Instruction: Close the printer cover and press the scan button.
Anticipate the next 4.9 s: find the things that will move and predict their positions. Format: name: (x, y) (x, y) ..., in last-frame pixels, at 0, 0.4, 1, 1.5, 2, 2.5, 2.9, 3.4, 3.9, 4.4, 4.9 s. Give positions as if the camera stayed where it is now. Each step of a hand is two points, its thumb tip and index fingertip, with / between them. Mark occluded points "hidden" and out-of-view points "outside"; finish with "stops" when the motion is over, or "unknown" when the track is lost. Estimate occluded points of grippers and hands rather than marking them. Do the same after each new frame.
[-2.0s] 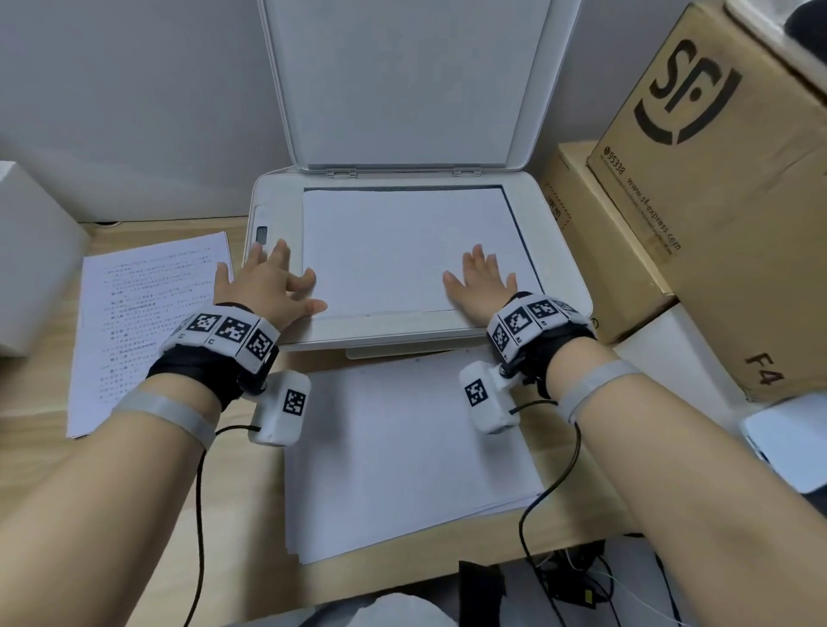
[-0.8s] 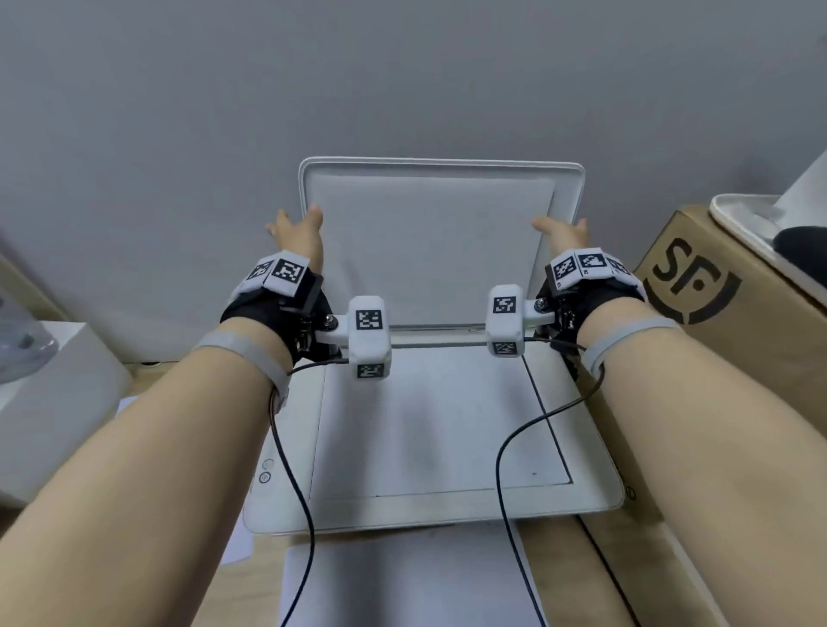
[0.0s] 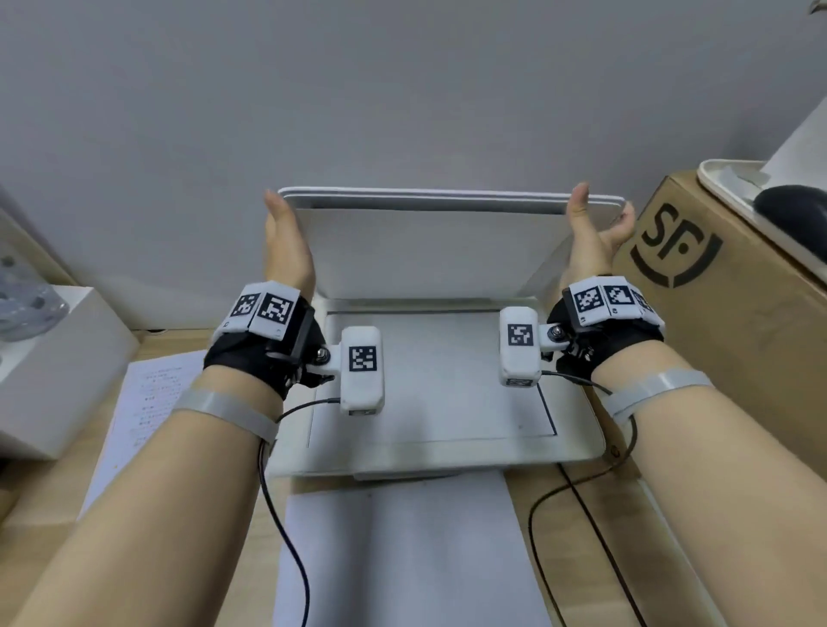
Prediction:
white HP printer lid: (446, 246) (433, 346) (429, 366) stops
left hand: (258, 188)/(281, 198) (333, 363)/(314, 365) (348, 422)/(312, 398) (222, 409)/(260, 368) (239, 396)/(274, 366) (246, 398)/(275, 368) (341, 383)/(267, 386) (336, 390)/(305, 407) (343, 388)/(299, 399) (341, 391)/(296, 393) (339, 388)/(290, 393)
right hand: (576, 187)/(618, 206) (597, 350)/(601, 354) (542, 395)/(550, 386) (539, 391)/(548, 367) (540, 392)/(549, 367) (540, 392)/(550, 366) (540, 382)/(573, 364) (542, 376)/(573, 360) (543, 377)/(573, 361) (544, 376)/(569, 356) (543, 376)/(567, 356)

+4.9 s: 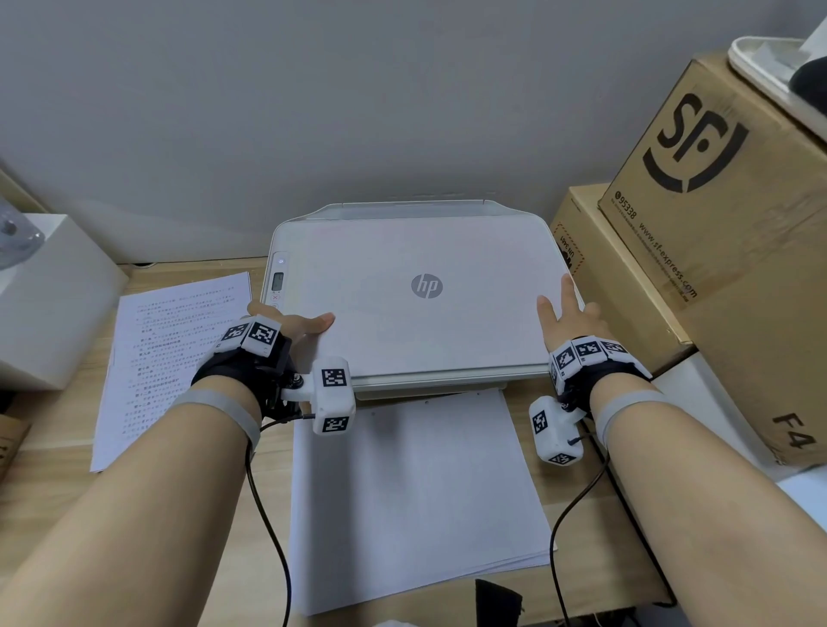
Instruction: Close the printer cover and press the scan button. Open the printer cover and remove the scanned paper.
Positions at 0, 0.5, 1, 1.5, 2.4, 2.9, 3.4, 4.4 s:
white HP printer lid: (426, 288) (426, 288) (426, 288) (426, 288) (426, 288) (426, 288) (426, 288) (432, 272)
left hand: (337, 313)/(287, 323) (336, 315)/(280, 322) (337, 317)/(278, 322) (337, 318)/(279, 319) (341, 316)/(281, 321) (340, 318)/(284, 322) (328, 317)/(263, 313) (297, 288)/(288, 282)
right hand: (545, 296)/(570, 276) (545, 297)/(570, 277) (545, 307)/(566, 280) (545, 311)/(565, 283) (545, 297)/(570, 278) (548, 311)/(566, 282) (541, 306)/(570, 278) (605, 270)/(593, 303)

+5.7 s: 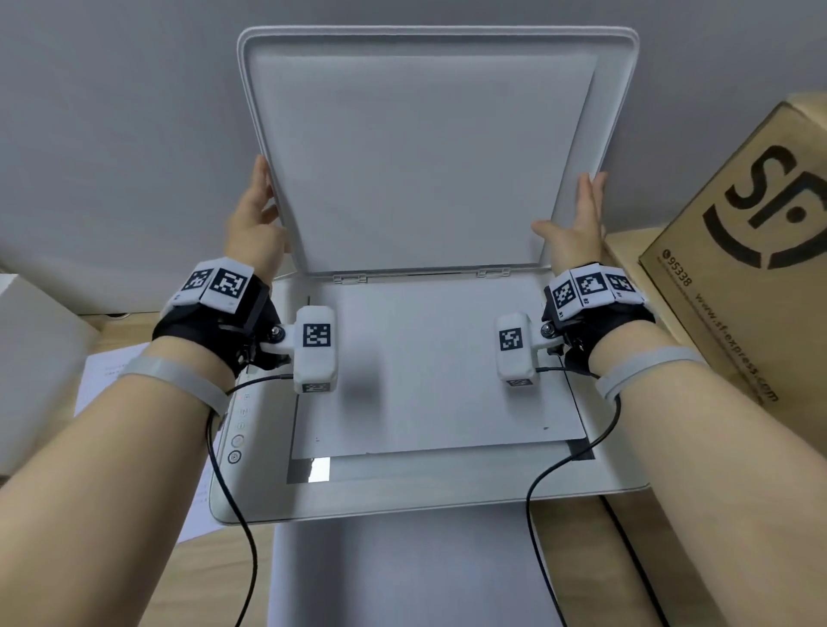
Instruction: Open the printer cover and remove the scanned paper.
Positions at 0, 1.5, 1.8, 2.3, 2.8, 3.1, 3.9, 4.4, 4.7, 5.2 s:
white HP printer lid: (430, 155) (432, 202) stops
white paper sheet: (433, 368) (429, 333) (437, 328) (433, 349) (412, 529) (415, 572) (413, 604) (417, 613) stops
printed text paper sheet: (106, 375) (106, 375) (106, 375) (106, 375) (106, 375) (106, 375) (106, 375) (106, 375) (106, 375) (191, 418)
left hand: (281, 247)/(261, 166) (339, 413)/(325, 353) (337, 416)/(325, 353) (264, 437)/(247, 397) (261, 597)/(274, 591) outside (293, 625)/outside (159, 583)/(151, 582) (36, 575)/outside (67, 544)/(34, 545)
right hand: (536, 225)/(584, 176) (531, 345)/(559, 320) (556, 378)/(551, 332) (590, 443)/(586, 432) (532, 579)/(528, 564) (525, 596)/(528, 581) (526, 587)/(548, 563) (306, 553)/(303, 548) (193, 526)/(201, 490) (199, 519)/(201, 484)

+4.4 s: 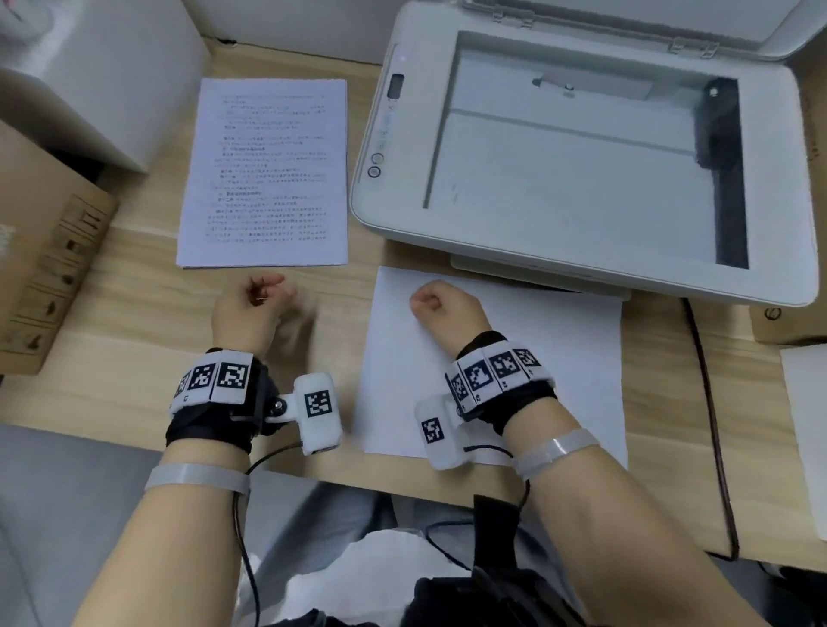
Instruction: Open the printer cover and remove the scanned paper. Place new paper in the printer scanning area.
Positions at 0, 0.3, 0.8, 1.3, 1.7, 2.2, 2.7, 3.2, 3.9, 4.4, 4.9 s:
printed text paper sheet: (267, 172) (267, 172) (268, 169) (250, 164) (251, 140) (533, 166) (579, 177) (579, 162) (585, 157) stops
left hand: (289, 286)/(284, 281) (187, 255)/(152, 244) (206, 243)/(182, 233) (171, 200)/(170, 227) (157, 105)/(172, 102) (400, 181)/(420, 159) (498, 215)/(513, 202) (457, 190)/(457, 156) (460, 182)/(463, 149) stops
right hand: (415, 301)/(410, 299) (315, 254)/(321, 229) (318, 252)/(318, 227) (256, 271)/(269, 220) (278, 198)/(282, 193) (635, 176)/(666, 151) (693, 252)/(710, 210) (690, 242)/(699, 207) (700, 235)/(708, 197) (693, 245)/(722, 194) (691, 247)/(724, 194)

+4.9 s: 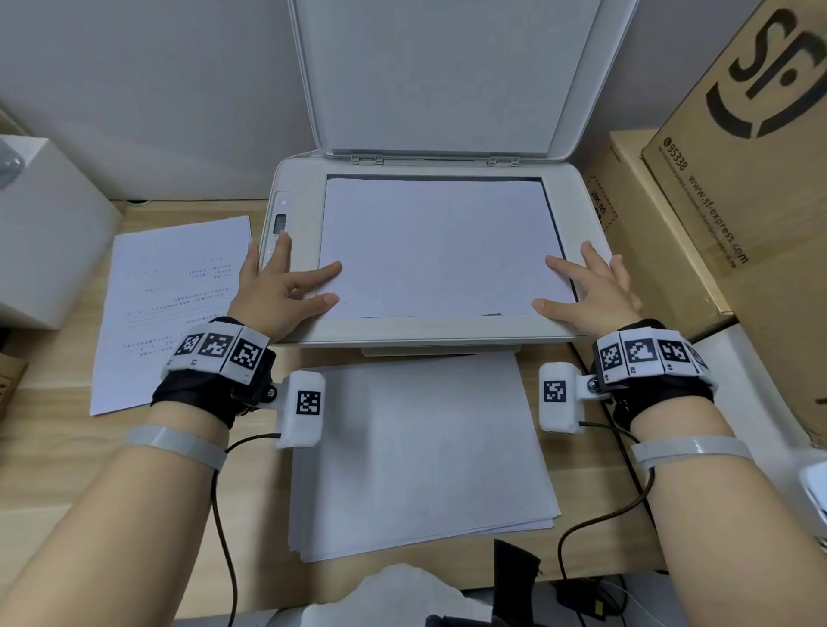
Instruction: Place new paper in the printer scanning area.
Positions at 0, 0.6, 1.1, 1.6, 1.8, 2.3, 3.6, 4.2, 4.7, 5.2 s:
printed text paper sheet: (439, 247) (439, 247) (445, 245) (434, 247) (439, 236) (429, 244) (418, 242) (415, 251) (435, 245) (428, 249)
right hand: (532, 301)/(544, 257) (533, 302)/(545, 259) (337, 328)/(340, 273) (502, 290)/(518, 266) (385, 263)/(397, 235) (486, 235)/(502, 224) (458, 207)/(477, 198) (402, 225)/(424, 223) (329, 262)/(337, 254) (478, 241)/(504, 238)

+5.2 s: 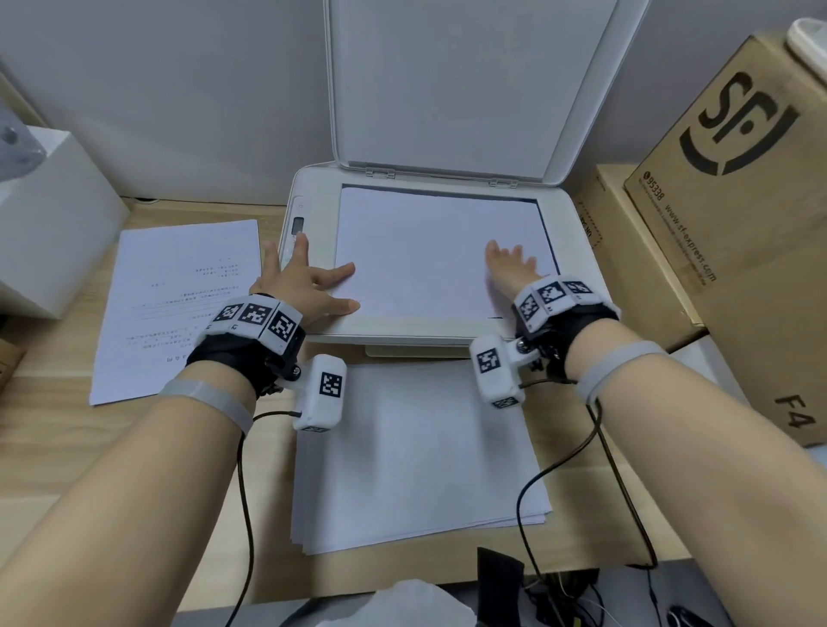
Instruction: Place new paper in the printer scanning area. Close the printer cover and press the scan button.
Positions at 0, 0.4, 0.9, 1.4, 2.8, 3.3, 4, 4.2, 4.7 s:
white HP printer lid: (468, 78) (468, 78) (468, 78) (468, 78) (478, 184) (457, 242) (450, 250) stops
left hand: (356, 302)/(349, 260) (357, 303)/(350, 261) (358, 295)/(350, 273) (377, 140)/(377, 129) (322, 152)/(338, 154) (373, 269)/(332, 230) (388, 291)/(341, 242) (388, 294)/(341, 243) (254, 269)/(271, 232)
right hand: (485, 250)/(505, 250) (426, 294)/(414, 271) (516, 267)/(513, 273) (527, 145)/(524, 143) (629, 175)/(651, 183) (587, 288)/(605, 270) (577, 300)/(591, 283) (580, 295)/(590, 273) (569, 282)/(583, 269)

